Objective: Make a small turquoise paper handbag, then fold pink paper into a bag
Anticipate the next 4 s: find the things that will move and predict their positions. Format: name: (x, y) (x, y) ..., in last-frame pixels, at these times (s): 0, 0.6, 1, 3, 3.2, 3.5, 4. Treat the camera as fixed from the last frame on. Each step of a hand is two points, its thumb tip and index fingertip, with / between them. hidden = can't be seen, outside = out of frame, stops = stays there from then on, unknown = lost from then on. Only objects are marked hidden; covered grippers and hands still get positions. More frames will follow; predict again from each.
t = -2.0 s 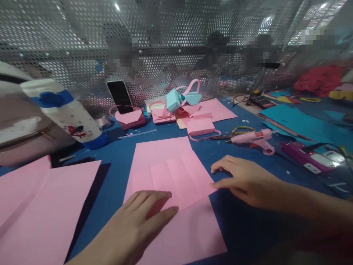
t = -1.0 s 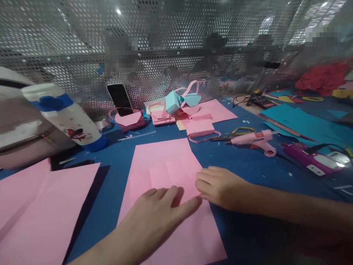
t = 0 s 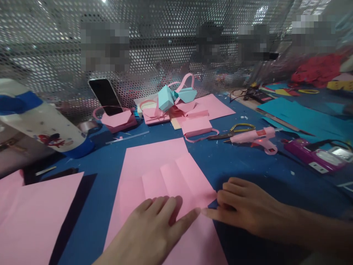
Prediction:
creased pink paper sheet: (162, 193) (163, 193) (173, 198) (188, 205) (191, 204) (188, 203) (188, 203)
left hand: (164, 222)/(197, 208) (162, 221)/(189, 205) unknown
right hand: (218, 214)/(205, 212) (226, 197)/(220, 198) (210, 230)/(218, 233) unknown

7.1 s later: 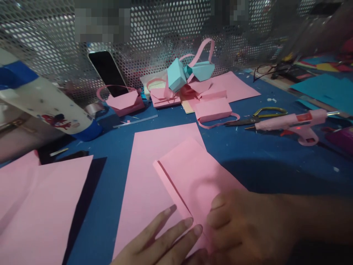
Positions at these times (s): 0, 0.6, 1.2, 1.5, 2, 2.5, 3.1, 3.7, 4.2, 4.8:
creased pink paper sheet: hidden (201, 189) (201, 189) (201, 188) (201, 190) (201, 187) (201, 194) (201, 187) (199, 185) (167, 182)

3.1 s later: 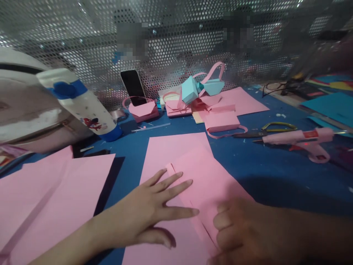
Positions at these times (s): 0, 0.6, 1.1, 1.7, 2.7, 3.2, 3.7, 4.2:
creased pink paper sheet: (208, 197) (208, 191) (207, 190) (178, 182) (171, 193) (172, 190) (171, 191) (170, 200)
left hand: (174, 249)/(199, 212) (175, 236)/(189, 186) (174, 228)/(197, 230) (183, 207)/(184, 208) (178, 216)/(204, 210) (181, 217)/(208, 208) (170, 224)/(190, 212) (119, 258)/(152, 228)
right hand: outside outside/(243, 259) (217, 242)/(223, 239) (208, 225)/(213, 215) (204, 203)/(211, 208) (223, 211)/(211, 207) (242, 207)/(223, 205) (239, 215)/(236, 224)

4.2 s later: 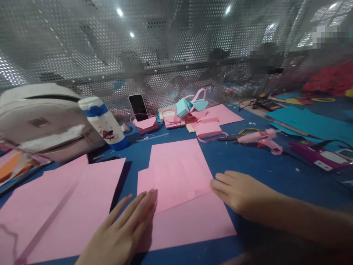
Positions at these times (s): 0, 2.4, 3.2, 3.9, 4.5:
right hand: (221, 189)/(221, 198) (206, 197)/(207, 195) (201, 190)/(205, 194) (199, 187)/(199, 191) (198, 192)/(196, 190)

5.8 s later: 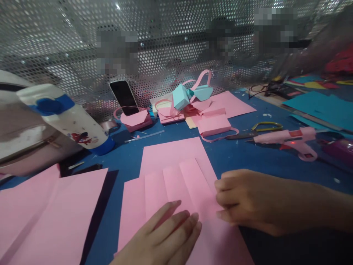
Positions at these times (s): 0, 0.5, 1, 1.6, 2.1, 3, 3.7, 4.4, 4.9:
creased pink paper sheet: (167, 201) (167, 203) (166, 207) (163, 207) (160, 211) (165, 207) (167, 206) (166, 205) (164, 208)
left hand: (186, 247)/(203, 228) (188, 256)/(203, 227) outside/(174, 244) outside/(125, 264) unknown
right hand: (231, 221)/(235, 226) (215, 244)/(197, 224) (221, 259)/(196, 221) outside/(194, 224) outside/(175, 236) (206, 213)/(203, 217) (207, 207)/(205, 216) (206, 210)/(200, 218) (205, 222)/(186, 230)

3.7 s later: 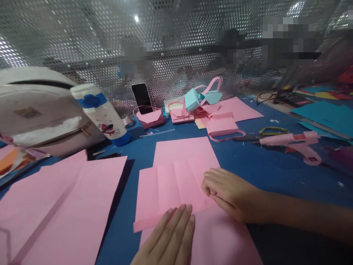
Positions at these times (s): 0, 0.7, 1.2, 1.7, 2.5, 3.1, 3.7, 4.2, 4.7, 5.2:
creased pink paper sheet: (178, 189) (177, 189) (175, 191) (178, 190) (177, 191) (170, 189) stops
right hand: (213, 193)/(212, 199) (212, 195)/(206, 202) (211, 205)/(194, 210) (233, 206)/(223, 204) (215, 200)/(215, 203) (202, 197)/(209, 194) (199, 194)/(205, 193) (209, 202)/(212, 206) (197, 197)/(203, 192) (197, 196)/(201, 191)

